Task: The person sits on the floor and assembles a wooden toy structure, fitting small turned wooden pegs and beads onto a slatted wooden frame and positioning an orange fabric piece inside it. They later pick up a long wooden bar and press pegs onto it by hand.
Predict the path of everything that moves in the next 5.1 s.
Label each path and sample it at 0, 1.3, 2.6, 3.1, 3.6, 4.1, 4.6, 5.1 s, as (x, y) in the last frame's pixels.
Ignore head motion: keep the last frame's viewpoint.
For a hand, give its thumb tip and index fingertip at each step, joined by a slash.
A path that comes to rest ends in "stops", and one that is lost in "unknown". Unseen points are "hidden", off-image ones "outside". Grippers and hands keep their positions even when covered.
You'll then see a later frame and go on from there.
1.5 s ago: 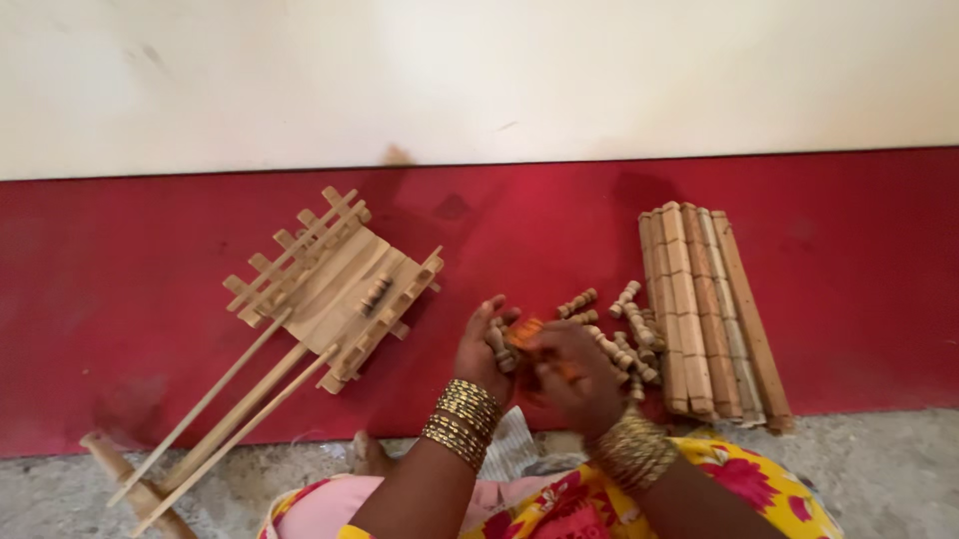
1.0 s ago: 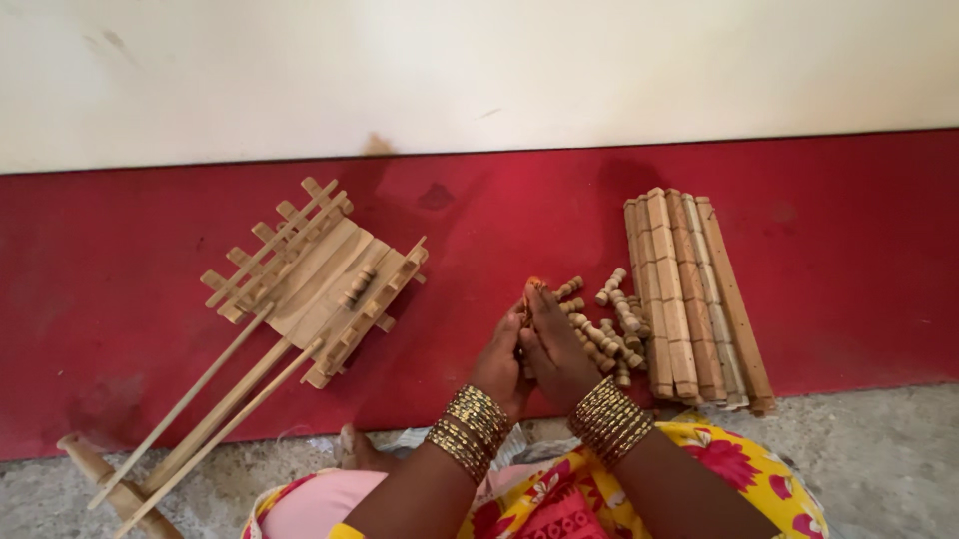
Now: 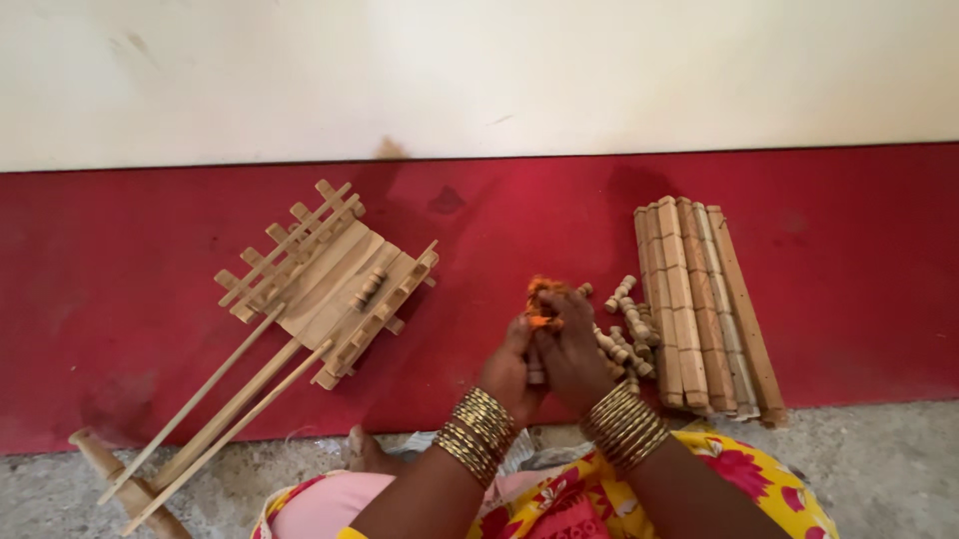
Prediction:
orange patterned cloth: (545, 302) (536, 321) (554, 319) (531, 327) (523, 346) (507, 324) (515, 335) (515, 327)
handful of small turned wooden pegs: (535, 364) (523, 311) (513, 338) (522, 317) (504, 320) (510, 334) (515, 348) (520, 361)
left hand: (516, 326)/(545, 319) (518, 319)/(525, 305) (491, 301)/(490, 298) (518, 316)/(524, 304) (512, 313)/(505, 299) (478, 302)/(493, 302) (490, 304)/(512, 303) (497, 326)/(513, 327)
right hand: (541, 328)/(548, 299) (548, 354)/(541, 329) (556, 334)/(565, 330) (533, 349)/(531, 330) (532, 360)/(533, 344) (517, 366)/(498, 333) (524, 361)/(517, 329) (538, 342)/(525, 317)

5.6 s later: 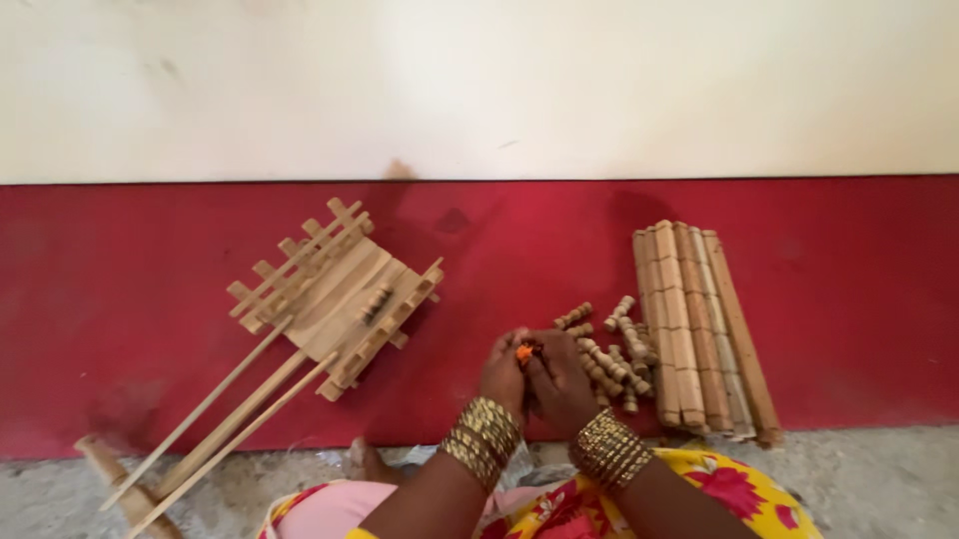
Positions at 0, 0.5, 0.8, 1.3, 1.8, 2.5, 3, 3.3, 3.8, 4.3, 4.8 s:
orange patterned cloth: (526, 353) (536, 334) (502, 366) (535, 345) (558, 328) (508, 342) (557, 324) (580, 319) (588, 315) (535, 341) (539, 339)
handful of small turned wooden pegs: (530, 381) (540, 381) (491, 342) (506, 339) (516, 360) (475, 358) (538, 348) hidden hidden hidden hidden
left hand: (514, 329)/(526, 327) (528, 351)/(535, 345) (480, 319)/(481, 314) (507, 331)/(498, 322) (503, 325)/(497, 316) (465, 334)/(471, 327) (529, 311)/(528, 304) (562, 302)/(588, 306) (584, 320)/(579, 313) (393, 287)/(381, 278) (394, 272)/(386, 264)
right hand: (533, 355)/(528, 338) (549, 336)/(548, 326) (516, 379)/(511, 370) (535, 356)/(527, 348) (550, 338)/(552, 326) (515, 366)/(515, 357) (572, 344)/(568, 336) (582, 336)/(583, 330) (603, 330)/(600, 318) (564, 353)/(552, 326) (569, 354)/(551, 320)

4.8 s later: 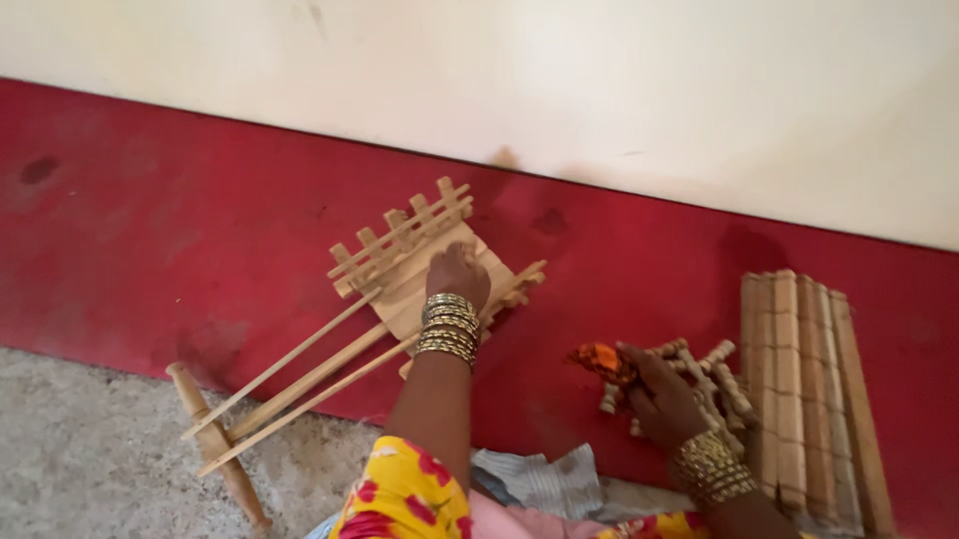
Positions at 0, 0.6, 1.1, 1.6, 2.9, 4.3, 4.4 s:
orange patterned cloth: (602, 361) (635, 352) (625, 327) (632, 363) (561, 354) (584, 366) (595, 366)
left hand: (469, 259)/(461, 249) (583, 370)/(583, 362) (356, 399)/(380, 351) (598, 366)/(591, 383) (531, 329)/(586, 342) (543, 326)/(594, 344) (558, 329)/(605, 349)
right hand: (632, 384)/(620, 344) (661, 359)/(659, 330) (650, 344)/(660, 314) (660, 375)/(664, 347) (577, 384)/(566, 359) (595, 392)/(586, 381) (609, 378)/(604, 383)

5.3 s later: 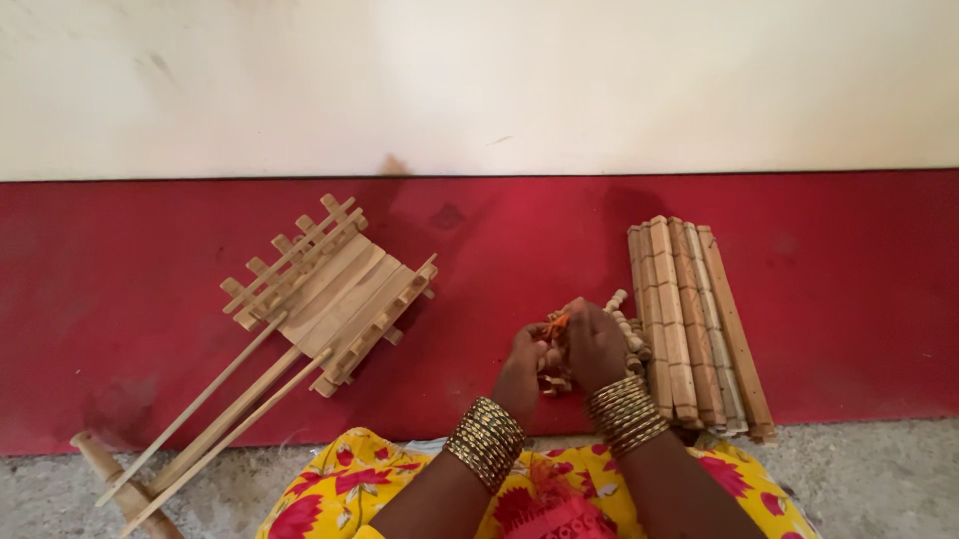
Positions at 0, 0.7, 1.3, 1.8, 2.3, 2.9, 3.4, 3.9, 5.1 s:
orange patterned cloth: (559, 325) (529, 335) (513, 332) (560, 316) (526, 331) (534, 334) (494, 325) (540, 318) (558, 344)
thick grooved wooden spindle: hidden hidden hidden (534, 343) (523, 353) hidden hidden (536, 333) (559, 357)
left hand: (538, 342)/(555, 328) (506, 324)/(550, 334) (505, 328)/(553, 332) (495, 321)/(524, 313) (504, 332)/(531, 328) (554, 340)/(548, 331) (476, 313)/(520, 324) (515, 327)/(547, 330) (542, 359)/(545, 382)
right hand: (579, 302)/(569, 328) (540, 325)/(544, 345) (529, 343)/(526, 340) (578, 302)/(573, 311) (542, 319)/(544, 335) (548, 318)/(547, 338) (513, 361)/(499, 340) (561, 307)/(550, 329) (555, 315)/(542, 333)

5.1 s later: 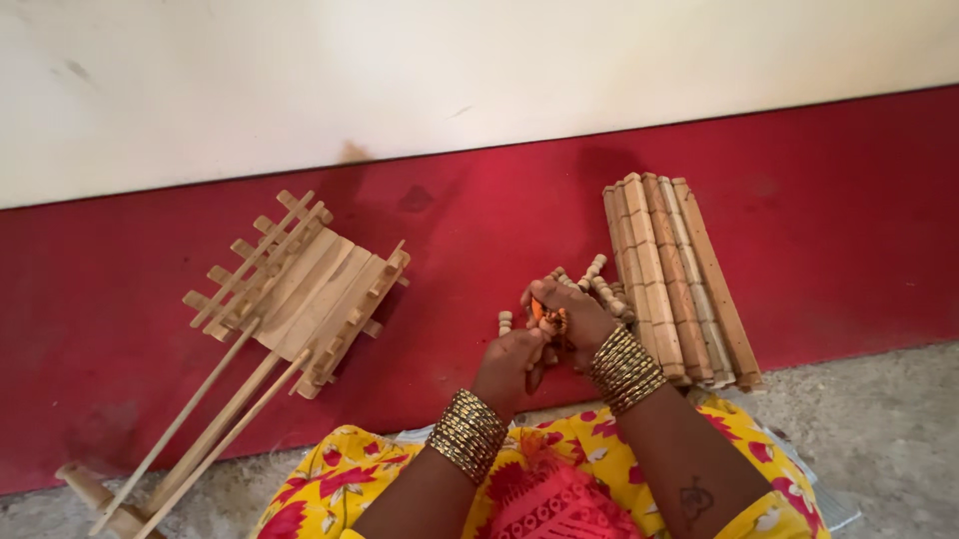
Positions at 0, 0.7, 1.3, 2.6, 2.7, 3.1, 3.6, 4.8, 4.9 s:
orange patterned cloth: (545, 314) (508, 314) hidden hidden hidden hidden hidden hidden hidden
wooden toy bullock cart: (295, 314) (295, 314) (295, 314) (295, 314) (295, 314) (305, 313) (314, 303) (431, 264) (433, 265)
thick grooved wooden spindle: (545, 328) (509, 302) (560, 295) (614, 288) stops
left hand: (531, 331)/(536, 354) (493, 314)/(523, 317) (553, 337)/(560, 306) (509, 287)/(466, 291) (462, 278)/(422, 294) (320, 355)/(331, 385) (348, 325)/(355, 346) (392, 273)/(412, 286) (413, 276)/(418, 280)
right hand: (539, 286)/(529, 305) (524, 303)/(523, 306) (565, 283)/(565, 298) (556, 299)/(544, 288) (526, 298)/(519, 290) (361, 324)/(331, 275) (397, 324)/(377, 314) (501, 294)/(507, 280) (495, 302)/(501, 281)

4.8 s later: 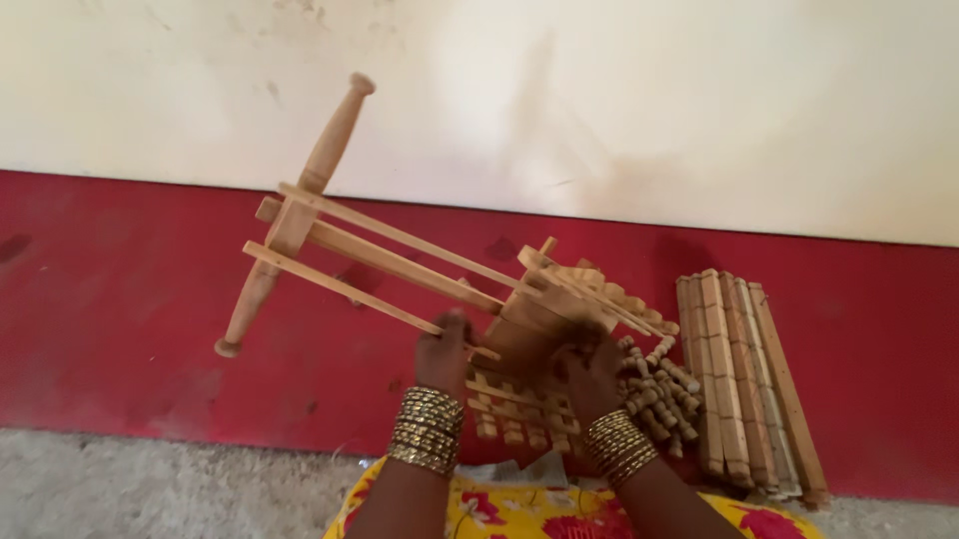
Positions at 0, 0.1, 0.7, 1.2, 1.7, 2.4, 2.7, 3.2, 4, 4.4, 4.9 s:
orange patterned cloth: hidden hidden (563, 357) hidden hidden hidden hidden hidden hidden (487, 378) (583, 361)
wooden toy bullock cart: (514, 311) (514, 313) (515, 307) (508, 312) (505, 311) (506, 313) (505, 312) (503, 314) (497, 315) (490, 319) (490, 327)
left hand: (457, 312)/(471, 329) (476, 320)/(477, 325) (497, 322)/(483, 301) (480, 326)/(468, 305) (473, 327)/(464, 308) (472, 322)/(463, 303) (481, 317)/(472, 302) (480, 320)/(468, 304) (479, 318)/(466, 305) (467, 316)/(445, 310) (476, 325)/(448, 317)
right hand: (552, 357)/(560, 344) (543, 363)/(553, 344) (546, 366)/(558, 340) (550, 317)/(567, 293) (477, 352)/(497, 311) (519, 360)/(522, 338) (536, 383)/(532, 367) (577, 392)/(566, 389) (596, 391)/(586, 389) (515, 397)/(492, 373) (591, 372)/(584, 363)

